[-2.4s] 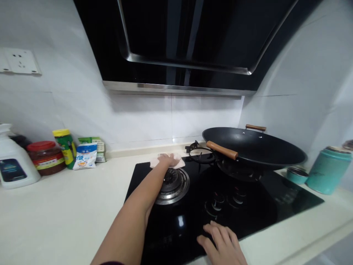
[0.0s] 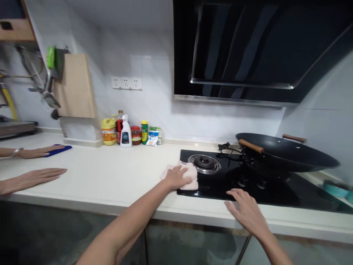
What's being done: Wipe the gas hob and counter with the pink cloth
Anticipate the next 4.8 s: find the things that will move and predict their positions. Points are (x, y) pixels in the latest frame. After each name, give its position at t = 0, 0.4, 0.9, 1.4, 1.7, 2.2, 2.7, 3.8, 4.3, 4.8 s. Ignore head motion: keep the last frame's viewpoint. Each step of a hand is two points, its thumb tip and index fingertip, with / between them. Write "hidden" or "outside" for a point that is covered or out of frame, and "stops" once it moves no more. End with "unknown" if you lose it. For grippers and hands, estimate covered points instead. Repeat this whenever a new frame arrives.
pink cloth: (183, 176) (186, 193) (184, 184) (183, 190) (182, 185) (182, 186) hidden (185, 154) (181, 192) (140, 178)
left hand: (193, 179)/(188, 169) (194, 200)/(194, 188) (182, 170)/(187, 178) (186, 185)/(183, 176) (198, 187)/(191, 175) (195, 191)/(192, 180) unknown
right hand: (229, 202)/(227, 195) (229, 203)/(228, 196) (229, 202)/(228, 195) (230, 201)/(228, 195) (230, 202)/(228, 195) (209, 186)/(208, 188) (172, 179)/(175, 184) (184, 164)/(188, 172) (196, 156)/(197, 165) (183, 165)/(187, 175)

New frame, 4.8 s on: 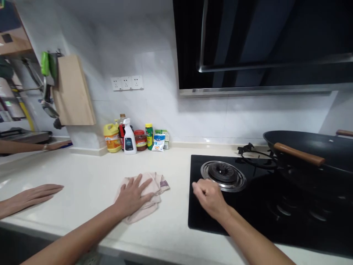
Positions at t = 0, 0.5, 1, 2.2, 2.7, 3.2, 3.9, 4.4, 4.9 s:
pink cloth: (142, 196) (177, 158) (183, 163) (211, 218) (195, 167) (221, 155) (258, 177) (235, 198) (214, 218)
left hand: (151, 195)/(152, 181) (183, 157)/(179, 152) (190, 164)/(188, 159) (227, 221)/(227, 206) (203, 165)/(201, 161) (228, 156)/(224, 153) (277, 191)/(276, 196) (253, 220)/(261, 216) (182, 199)/(186, 194)
right hand: (195, 184)/(201, 198) (174, 223)/(184, 222) (198, 176)/(202, 185) (220, 162)/(217, 173) (177, 202)/(186, 209) (195, 180)/(205, 189) (209, 165)/(215, 177) (225, 158)/(225, 172) (207, 182)/(205, 179)

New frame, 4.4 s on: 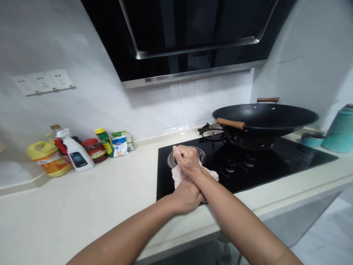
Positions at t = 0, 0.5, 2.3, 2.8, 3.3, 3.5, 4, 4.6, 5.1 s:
pink cloth: (193, 178) (177, 204) (291, 178) (256, 157) (237, 154) (237, 155) (239, 154) (245, 176) (206, 168)
left hand: (207, 191)/(213, 185) (139, 203)/(145, 195) (103, 226)/(106, 219) (103, 225)/(106, 220) (101, 226)/(104, 222) (101, 225)/(104, 221) (101, 224)/(103, 220) (105, 225)/(107, 218) (102, 229)/(106, 222)
right hand: (175, 147)/(179, 160) (165, 175)/(165, 172) (290, 165)/(293, 167) (241, 146)/(243, 150) (229, 156)/(229, 152) (241, 164)/(234, 159) (239, 166)/(237, 162) (247, 190)/(243, 183) (203, 171)/(205, 165)

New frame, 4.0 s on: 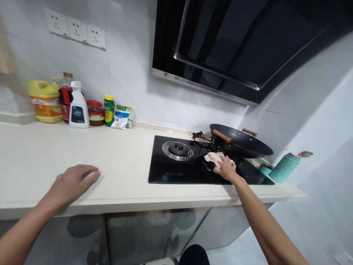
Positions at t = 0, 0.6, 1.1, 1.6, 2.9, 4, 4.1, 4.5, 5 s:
pink cloth: (218, 160) (218, 174) (192, 161) (200, 152) (189, 188) (197, 155) (195, 157) (170, 176) (153, 196)
right hand: (215, 169)/(215, 166) (216, 184)/(215, 179) (190, 163)/(192, 160) (194, 152)/(197, 151) (191, 197)/(190, 195) (190, 154)/(195, 150) (187, 158)/(193, 154) (160, 184)/(164, 173) (148, 202)/(150, 191)

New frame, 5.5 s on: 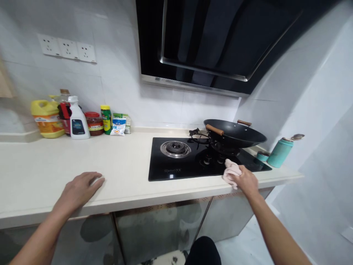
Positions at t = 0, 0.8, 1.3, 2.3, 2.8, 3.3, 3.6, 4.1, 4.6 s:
pink cloth: (232, 173) (226, 167) (183, 167) (204, 158) (212, 155) (219, 160) (224, 163) (233, 169) (198, 175)
right hand: (230, 173)/(236, 172) (224, 170)/(227, 163) (182, 171)/(178, 163) unknown

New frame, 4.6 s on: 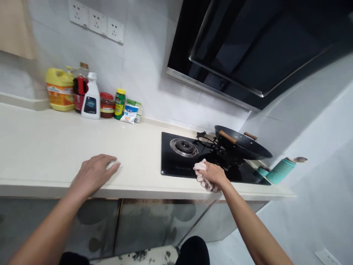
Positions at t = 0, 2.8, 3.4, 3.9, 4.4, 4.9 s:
pink cloth: (206, 176) (250, 179) (219, 187) (147, 185) (146, 186) (158, 187)
left hand: (117, 162)/(115, 161) (114, 161)/(110, 163) (117, 162)/(112, 161) (118, 163)/(115, 161) (146, 183)/(147, 169) (173, 183)/(168, 166)
right hand: (199, 170)/(202, 167) (257, 170)/(256, 170) (220, 184)/(221, 182) (145, 183)/(149, 178) (176, 164)/(172, 162) (187, 175)/(187, 170)

